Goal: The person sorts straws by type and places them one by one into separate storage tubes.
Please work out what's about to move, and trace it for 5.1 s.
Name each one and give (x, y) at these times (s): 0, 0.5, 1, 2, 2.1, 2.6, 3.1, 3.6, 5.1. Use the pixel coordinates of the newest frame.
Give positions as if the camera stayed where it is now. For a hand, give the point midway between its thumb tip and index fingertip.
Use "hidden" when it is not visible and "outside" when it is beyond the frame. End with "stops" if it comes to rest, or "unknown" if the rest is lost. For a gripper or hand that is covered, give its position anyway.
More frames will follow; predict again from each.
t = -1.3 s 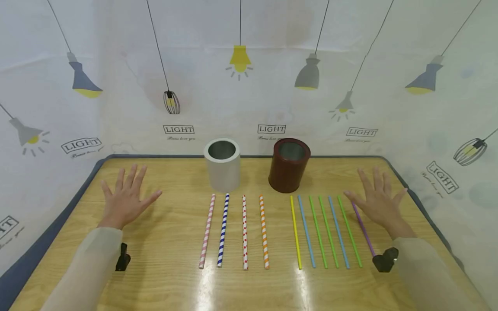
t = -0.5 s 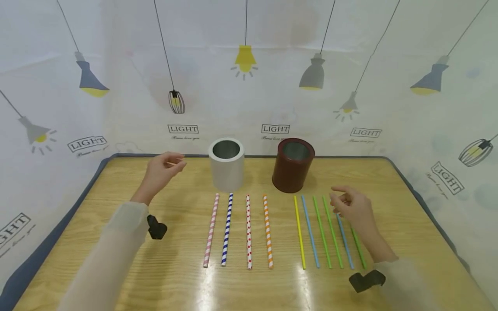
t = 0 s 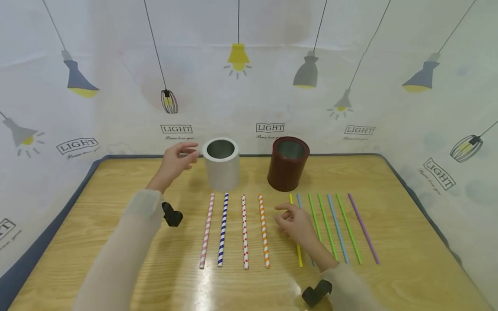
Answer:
orange and white striped straw: (264, 230) (264, 230) (263, 231) (265, 232) (265, 232) (265, 233) (271, 224) (270, 208) (241, 135)
right hand: (274, 210) (263, 219) (260, 221) (264, 222) (264, 222) (264, 223) (269, 215) (269, 201) (242, 134)

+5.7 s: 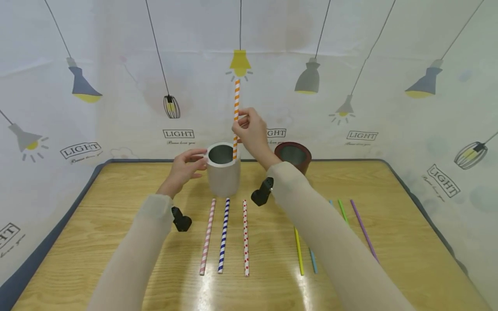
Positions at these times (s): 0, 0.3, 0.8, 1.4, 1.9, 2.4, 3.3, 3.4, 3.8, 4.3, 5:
orange and white striped straw: (236, 121) (233, 119) (237, 132) (237, 141) (234, 146) (228, 149) stops
right hand: (237, 121) (234, 119) (238, 129) (239, 138) (236, 143) (235, 143) (235, 143) (235, 143) (237, 144) (241, 152) (250, 171)

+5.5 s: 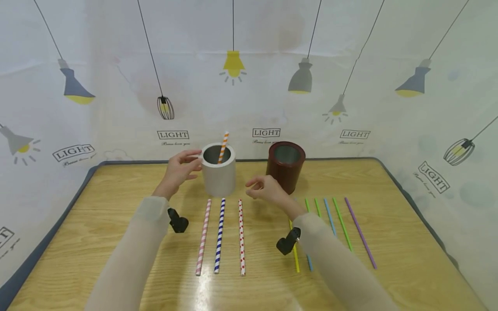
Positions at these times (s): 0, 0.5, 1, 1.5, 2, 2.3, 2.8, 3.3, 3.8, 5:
white straw with red dots: (241, 237) (241, 237) (241, 237) (241, 237) (242, 237) (243, 237) (244, 238) (246, 238) (248, 228) (247, 171)
right hand: (247, 188) (247, 201) (243, 208) (242, 212) (240, 214) (240, 215) (242, 216) (242, 216) (242, 206) (246, 154)

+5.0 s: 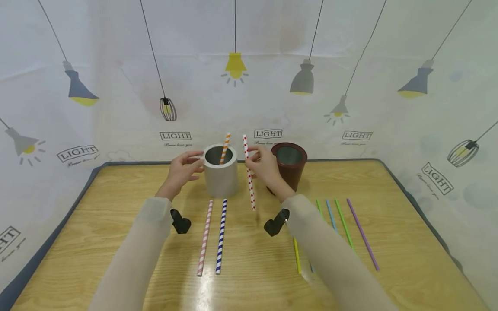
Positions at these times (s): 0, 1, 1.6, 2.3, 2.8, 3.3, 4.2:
white straw with red dots: (249, 172) (238, 134) (236, 124) (237, 137) (234, 145) (232, 146) (225, 149)
right hand: (247, 155) (240, 119) (240, 111) (241, 124) (238, 134) (236, 140) (233, 142)

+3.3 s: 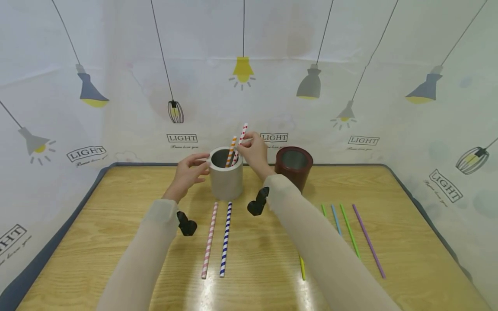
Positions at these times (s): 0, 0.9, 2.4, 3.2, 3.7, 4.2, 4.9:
right hand: (242, 143) (240, 144) (242, 165) (243, 190) (240, 205) (234, 210) (230, 213)

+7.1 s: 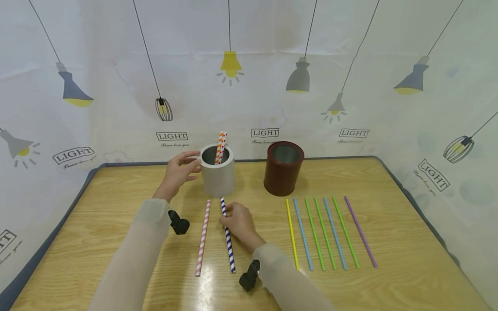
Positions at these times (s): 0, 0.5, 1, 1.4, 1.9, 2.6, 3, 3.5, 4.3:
blue and white striped straw: (228, 234) (234, 228) (240, 216) (241, 202) (241, 186) (238, 157) (236, 140) (231, 122) (233, 139)
right hand: (225, 211) (232, 205) (240, 194) (242, 182) (242, 166) (240, 139) (239, 123) (238, 106) (240, 122)

